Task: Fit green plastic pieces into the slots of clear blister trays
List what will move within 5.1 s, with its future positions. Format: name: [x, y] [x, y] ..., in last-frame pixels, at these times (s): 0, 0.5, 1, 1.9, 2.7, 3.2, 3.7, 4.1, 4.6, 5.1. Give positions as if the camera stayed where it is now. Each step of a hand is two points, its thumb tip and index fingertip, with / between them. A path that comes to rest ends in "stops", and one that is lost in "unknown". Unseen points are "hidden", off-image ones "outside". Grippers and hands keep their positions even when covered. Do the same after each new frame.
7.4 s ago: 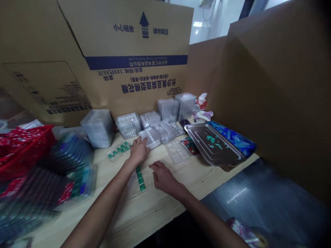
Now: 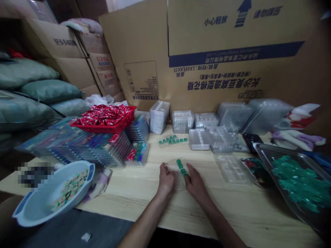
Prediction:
clear blister tray with green pieces: [177, 174] [161, 137] [158, 136] stops
clear blister tray: hidden hidden [193, 133] [212, 165] [200, 169] [195, 171] [188, 164] stops
small handful of green pieces: hidden hidden hidden hidden [302, 174] outside [238, 162] [211, 172] [200, 181] [200, 181]
green plastic piece: hidden hidden hidden hidden hidden hidden hidden [196, 173] [203, 172] [196, 169]
left hand: [173, 172]/[165, 164] [163, 135]/[160, 135] [181, 147]/[180, 146] [203, 160]/[199, 155] unknown
right hand: [186, 176]/[185, 165] [195, 144]/[196, 137] [189, 137]/[195, 130] [226, 157]/[206, 153] [295, 173]/[299, 166] outside [243, 159]/[245, 159] [210, 168]/[210, 168] [212, 173]/[209, 166] [203, 174]/[201, 178]

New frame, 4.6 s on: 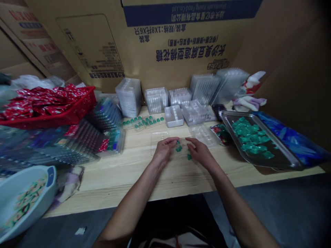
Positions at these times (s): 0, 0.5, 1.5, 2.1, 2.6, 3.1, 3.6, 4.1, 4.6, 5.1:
green plastic piece: [178, 147] [172, 145] [160, 142] [165, 141] [165, 144] [164, 140] [164, 137] [163, 134] stops
left hand: [180, 142]/[178, 139] [182, 144]/[180, 143] [160, 142]/[160, 139] [167, 144]/[165, 139] [163, 143]/[165, 140] [163, 134]/[165, 133] [163, 132]/[164, 130] [165, 135]/[166, 133] [169, 138]/[170, 133] [178, 142]/[177, 142]
right hand: [186, 145]/[184, 140] [179, 148]/[177, 152] [174, 146]/[170, 142] [170, 149]/[166, 142] [172, 149]/[169, 147] [178, 147]/[175, 144] [177, 147]/[174, 146] [177, 146]/[174, 146] [185, 142]/[184, 138] [180, 144]/[177, 142]

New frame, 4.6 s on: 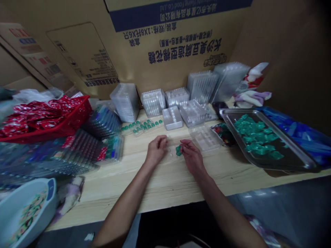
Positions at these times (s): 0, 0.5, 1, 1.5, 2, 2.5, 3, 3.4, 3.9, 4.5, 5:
green plastic piece: hidden [175, 151] [175, 153] [164, 148] [164, 146] [164, 144] stops
green plastic piece: hidden hidden hidden hidden hidden hidden hidden [180, 152] [173, 153] [159, 157] [168, 157]
left hand: [168, 143]/[169, 137] [176, 147]/[176, 147] [177, 152]/[176, 150] [164, 148]/[163, 146] [164, 141]/[166, 140] [166, 142]/[167, 141] [165, 148]/[168, 141] [182, 151]/[180, 148] [175, 154]/[171, 150] [164, 158]/[162, 155] [168, 156]/[166, 153]
right hand: [183, 148]/[182, 143] [179, 149]/[176, 147] [177, 153]/[178, 156] [190, 148]/[191, 150] [183, 149]/[184, 151] [181, 149]/[183, 151] [188, 148]/[185, 145] [186, 150]/[186, 143] [176, 154]/[174, 153] [183, 151]/[184, 158] [169, 157]/[171, 162]

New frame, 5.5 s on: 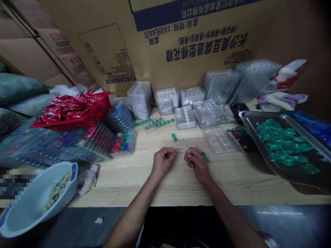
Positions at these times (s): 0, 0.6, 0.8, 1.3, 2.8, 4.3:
green plastic piece: [177, 149] [176, 143] [175, 142] [172, 143] stops
green plastic piece: hidden hidden hidden [199, 156] [167, 143] [173, 146]
green plastic piece: hidden hidden hidden hidden [189, 161] [190, 154]
left hand: [175, 154]/[175, 152] [177, 143]/[180, 144] [175, 145]/[178, 142] [195, 155]/[202, 150] [168, 144]/[170, 139] [190, 157]/[192, 152]
right hand: [188, 154]/[190, 159] [224, 147]/[222, 152] [224, 146]/[222, 151] [220, 146]/[218, 148] [196, 155]/[190, 148] [204, 149]/[203, 145]

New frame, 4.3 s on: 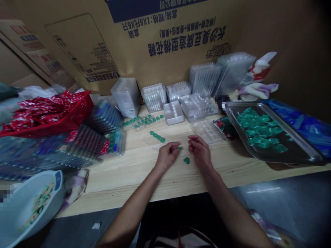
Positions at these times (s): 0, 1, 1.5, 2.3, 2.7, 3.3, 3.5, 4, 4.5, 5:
clear blister tray: [158, 142] [158, 142] [157, 141] [159, 146] [139, 125] [145, 118] [147, 116] stops
green plastic piece: [179, 148] [153, 138] [159, 143] [167, 150] hidden hidden hidden hidden hidden hidden
green plastic piece: [187, 161] [187, 161] [187, 161] [187, 161] [187, 161] [187, 161] [187, 161] [191, 152] [197, 151] [197, 151]
left hand: [180, 151]/[181, 146] [158, 137]/[158, 135] [168, 145]/[170, 147] [156, 150]/[149, 145] [144, 125]/[142, 124] [154, 115]/[150, 115] [165, 123]/[163, 121] [192, 155]/[197, 152] [195, 141]/[199, 140] [195, 151]/[200, 150]
right hand: [191, 142]/[190, 138] [189, 144]/[189, 138] [190, 146]/[190, 142] [174, 155]/[170, 151] [176, 149]/[175, 144] [217, 145]/[217, 140] [220, 149]/[218, 145] [221, 154]/[222, 143] [233, 148]/[231, 139] [219, 147]/[216, 141]

